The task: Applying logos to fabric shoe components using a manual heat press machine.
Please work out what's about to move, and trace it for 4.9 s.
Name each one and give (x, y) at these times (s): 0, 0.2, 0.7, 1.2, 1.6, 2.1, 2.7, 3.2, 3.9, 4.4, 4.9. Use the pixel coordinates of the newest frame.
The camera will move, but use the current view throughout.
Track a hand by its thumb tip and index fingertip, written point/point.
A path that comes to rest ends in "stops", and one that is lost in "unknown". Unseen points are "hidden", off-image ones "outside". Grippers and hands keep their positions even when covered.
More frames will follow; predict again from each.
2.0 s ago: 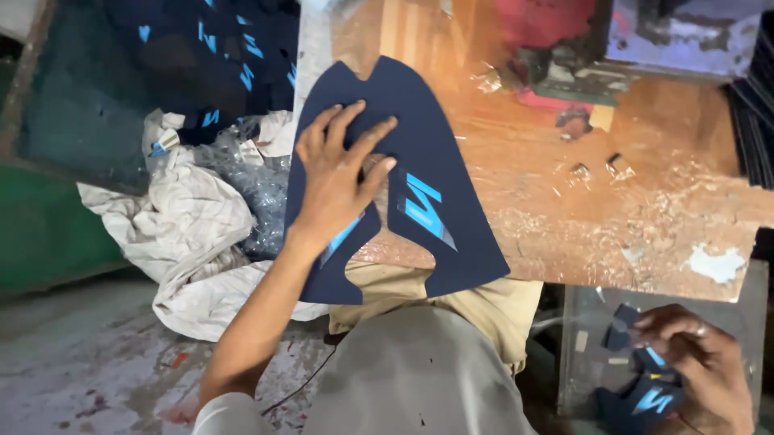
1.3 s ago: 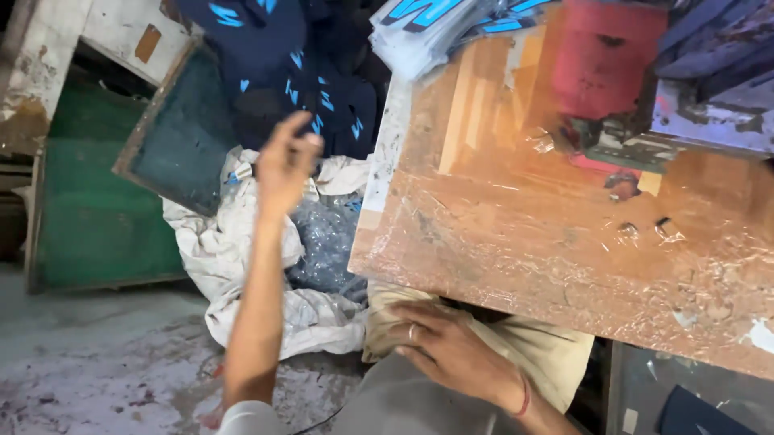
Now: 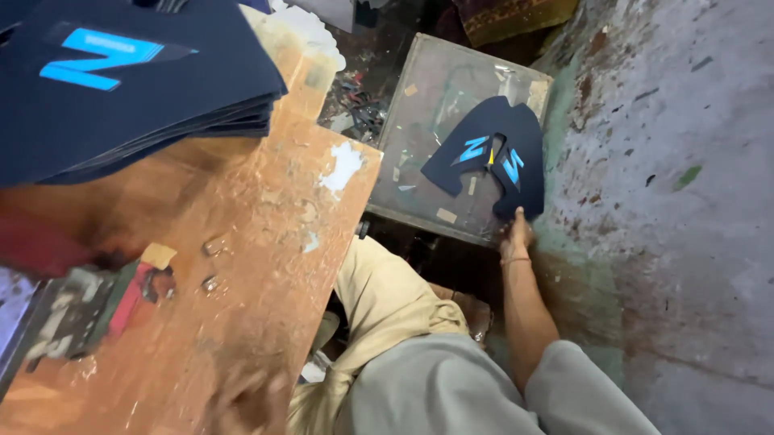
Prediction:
navy shoe upper with blue logos: (496, 155) (499, 151) (517, 118) (483, 114) (495, 85) (491, 76) (495, 88) (507, 93) (480, 86) (484, 80) (500, 75)
left hand: (297, 415)/(271, 399) (460, 277)/(431, 217) (528, 200)/(527, 163) (513, 211)/(522, 167) (499, 181)/(512, 157) (497, 175)/(511, 152) (492, 181)/(506, 160) (488, 185)/(502, 164) (488, 181)/(503, 158) (490, 178)/(505, 154) (492, 175)/(507, 152)
right hand: (519, 208)/(516, 217) (543, 193)/(540, 201) (499, 203)/(511, 200) (500, 182)/(533, 172) (534, 141)/(542, 125) (530, 143)/(536, 144) (525, 137)/(542, 119) (518, 141)/(524, 134) (532, 129)/(546, 112) (531, 130)/(545, 115) (536, 146)/(553, 125)

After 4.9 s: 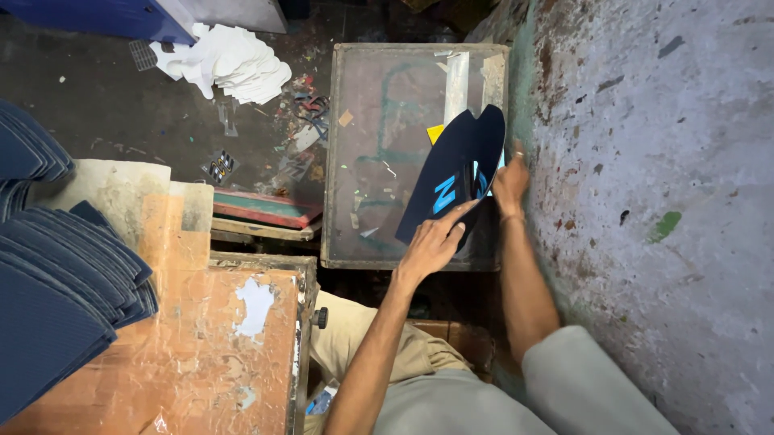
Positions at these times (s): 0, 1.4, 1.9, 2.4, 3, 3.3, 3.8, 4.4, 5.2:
navy shoe upper with blue logos: (455, 174) (613, 124) (623, 127) outside outside (760, 222) (685, 178) (664, 170) (665, 167)
left hand: (461, 225)/(474, 197) (468, 214)/(478, 187) (477, 212)/(487, 184) (491, 227)/(501, 197) (491, 215)/(500, 183) (482, 221)/(488, 190) (473, 224)/(476, 196) (473, 229)/(478, 202) (476, 231)/(480, 204)

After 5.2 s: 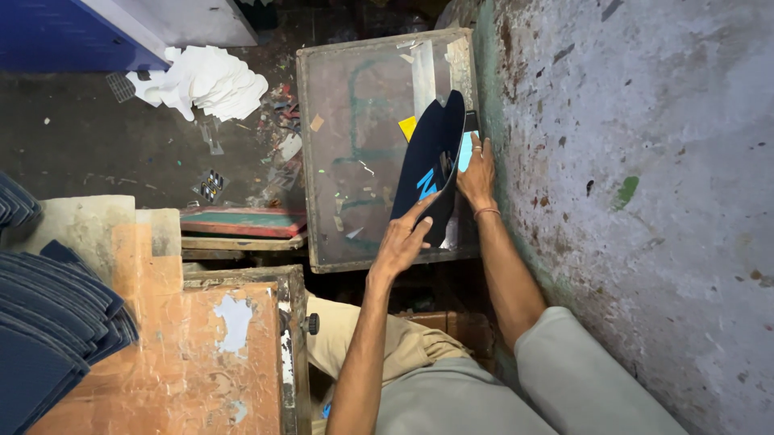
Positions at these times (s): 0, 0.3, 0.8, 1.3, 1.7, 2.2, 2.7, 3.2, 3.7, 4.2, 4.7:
navy shoe upper with blue logos: (429, 164) (426, 166) (416, 170) outside stops
navy shoe upper with blue logos: hidden hidden outside outside outside (166, 184) outside outside outside outside outside
left hand: (429, 219)/(434, 191) (426, 220)/(432, 192) (439, 219)/(445, 189) (407, 404)/(403, 371) outside outside outside outside outside outside outside
right hand: (451, 159)/(475, 131) (452, 160)/(475, 132) (494, 136)/(505, 126) (294, 318)/(289, 313) (172, 299)/(105, 239) (258, 161)/(250, 157) outside/(209, 421) outside outside/(42, 415) outside outside

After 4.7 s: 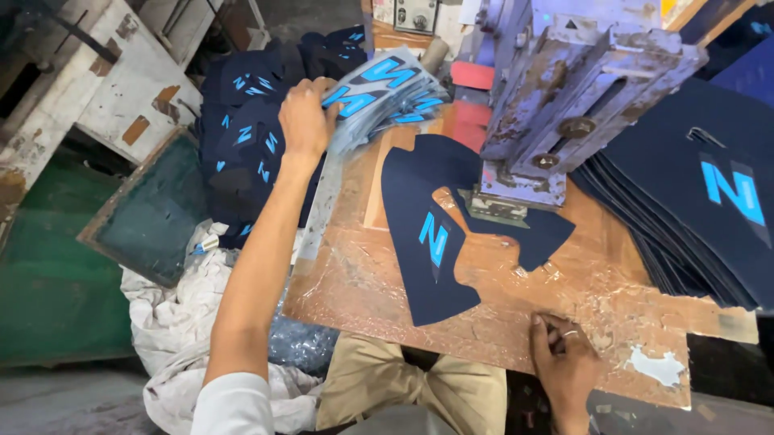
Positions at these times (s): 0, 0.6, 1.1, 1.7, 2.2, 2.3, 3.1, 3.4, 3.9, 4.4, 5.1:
clear blue logo transfer sheet: (369, 85) (366, 91) (489, 308) (518, 217) (520, 210) (521, 209) (519, 215) stops
clear blue logo transfer sheet: hidden hidden (371, 96) (371, 96) (371, 96) (371, 96) (371, 96) (371, 96) (357, 93) (434, 280) (614, 344)
left hand: (337, 105)/(331, 81) (325, 100)/(329, 86) (440, 293)/(450, 272) (465, 218)/(441, 171) (463, 213)/(441, 173) (464, 213)/(442, 174) (436, 239)/(421, 200) (384, 274)/(370, 251) (332, 109)/(319, 89) (375, 264)/(395, 244) (405, 277)/(402, 261)
right hand: (537, 319)/(543, 317) (533, 320)/(542, 317) (526, 323)/(536, 299) (552, 224)/(575, 209) (553, 220)/(576, 203) (554, 219)/(576, 204) (567, 253)/(582, 234) (570, 310)/(573, 307) (565, 317)/(570, 315) (548, 349)/(574, 326) (567, 335)/(564, 337)

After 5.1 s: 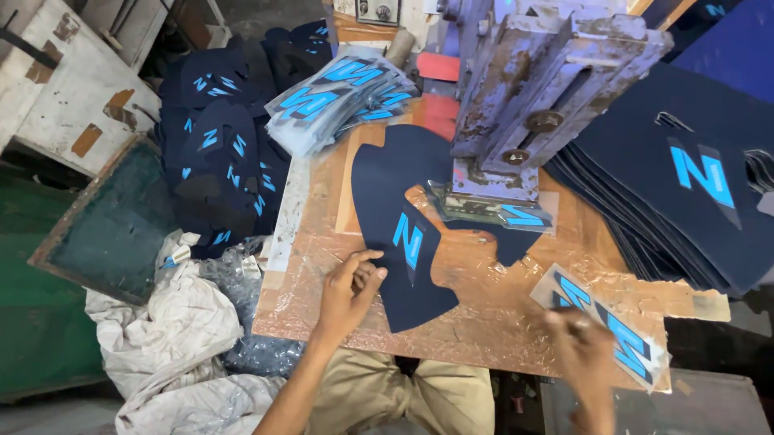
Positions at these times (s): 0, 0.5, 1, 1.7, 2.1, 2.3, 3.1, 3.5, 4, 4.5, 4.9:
navy shoe upper with blue logos: (417, 215) (417, 215) (420, 207) (313, 273) (331, 260) (353, 253) (301, 258) stops
navy shoe upper with blue logos: (689, 163) (689, 163) (689, 163) (713, 156) outside (715, 217) (422, 204) (430, 210) (421, 208) (413, 207) (411, 203)
clear blue logo transfer sheet: (493, 210) (493, 210) (493, 210) (493, 210) (414, 283) (431, 263) (381, 259) stops
clear blue logo transfer sheet: (599, 324) (620, 315) (620, 315) (620, 315) (620, 315) (620, 315) (620, 315) (620, 315) (656, 363) (488, 203) (486, 199)
left hand: (384, 271)/(380, 255) (383, 252)/(359, 214) (383, 208)/(351, 167) (294, 263)/(264, 215) (392, 273)/(366, 212) (450, 343)/(405, 237) (392, 197)/(377, 146) (424, 212)/(432, 187) (439, 244)/(439, 206) (438, 240)/(429, 202) (438, 237)/(436, 204)
right hand: (551, 316)/(549, 318) (503, 310)/(506, 323) (540, 219)/(580, 190) (650, 215)/(702, 167) outside (614, 345)/(609, 327) (518, 235)/(547, 184) (517, 250)/(550, 198) (685, 381)/(703, 374) (531, 208)/(535, 198) (533, 200)/(538, 187)

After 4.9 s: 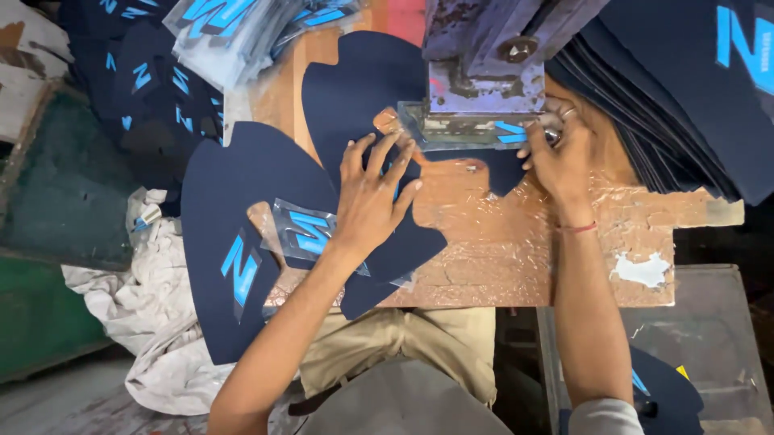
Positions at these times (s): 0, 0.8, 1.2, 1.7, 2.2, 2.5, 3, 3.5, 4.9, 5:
navy shoe upper with blue logos: (252, 230) (252, 230) (280, 257) (275, 257) (253, 271) outside (133, 100) stops
navy shoe upper with blue logos: (381, 145) (385, 132) (374, 150) (374, 150) (374, 150) (374, 150) (374, 150) (376, 144) (260, 243) (263, 244)
navy shoe upper with blue logos: (714, 54) (714, 54) (714, 54) (714, 54) (714, 54) (714, 54) (714, 54) (714, 54) outside outside
clear blue logo transfer sheet: (314, 236) (314, 236) (314, 236) (295, 284) (551, 280) (553, 268) (579, 285) (590, 258) (617, 279) (617, 279)
clear blue logo transfer sheet: (472, 129) (477, 123) (463, 134) (463, 134) (463, 134) (463, 134) (463, 134) (463, 134) (352, 265) (354, 270)
left hand: (417, 184)/(411, 145) (411, 180)/(406, 138) (317, 281)/(276, 210) (323, 295)/(289, 214) (185, 282)/(149, 250) (133, 196)/(129, 173) (334, 231)/(322, 199) (356, 194)/(305, 140) (364, 250)/(324, 179) (397, 275)/(347, 187)
right hand: (528, 123)/(534, 106) (538, 122)/(550, 101) (457, 244)/(454, 229) (367, 296)/(365, 289) (629, 244)/(641, 226) (593, 261)/(611, 245) (579, 253)/(579, 249) (579, 235)/(573, 227) outside outside

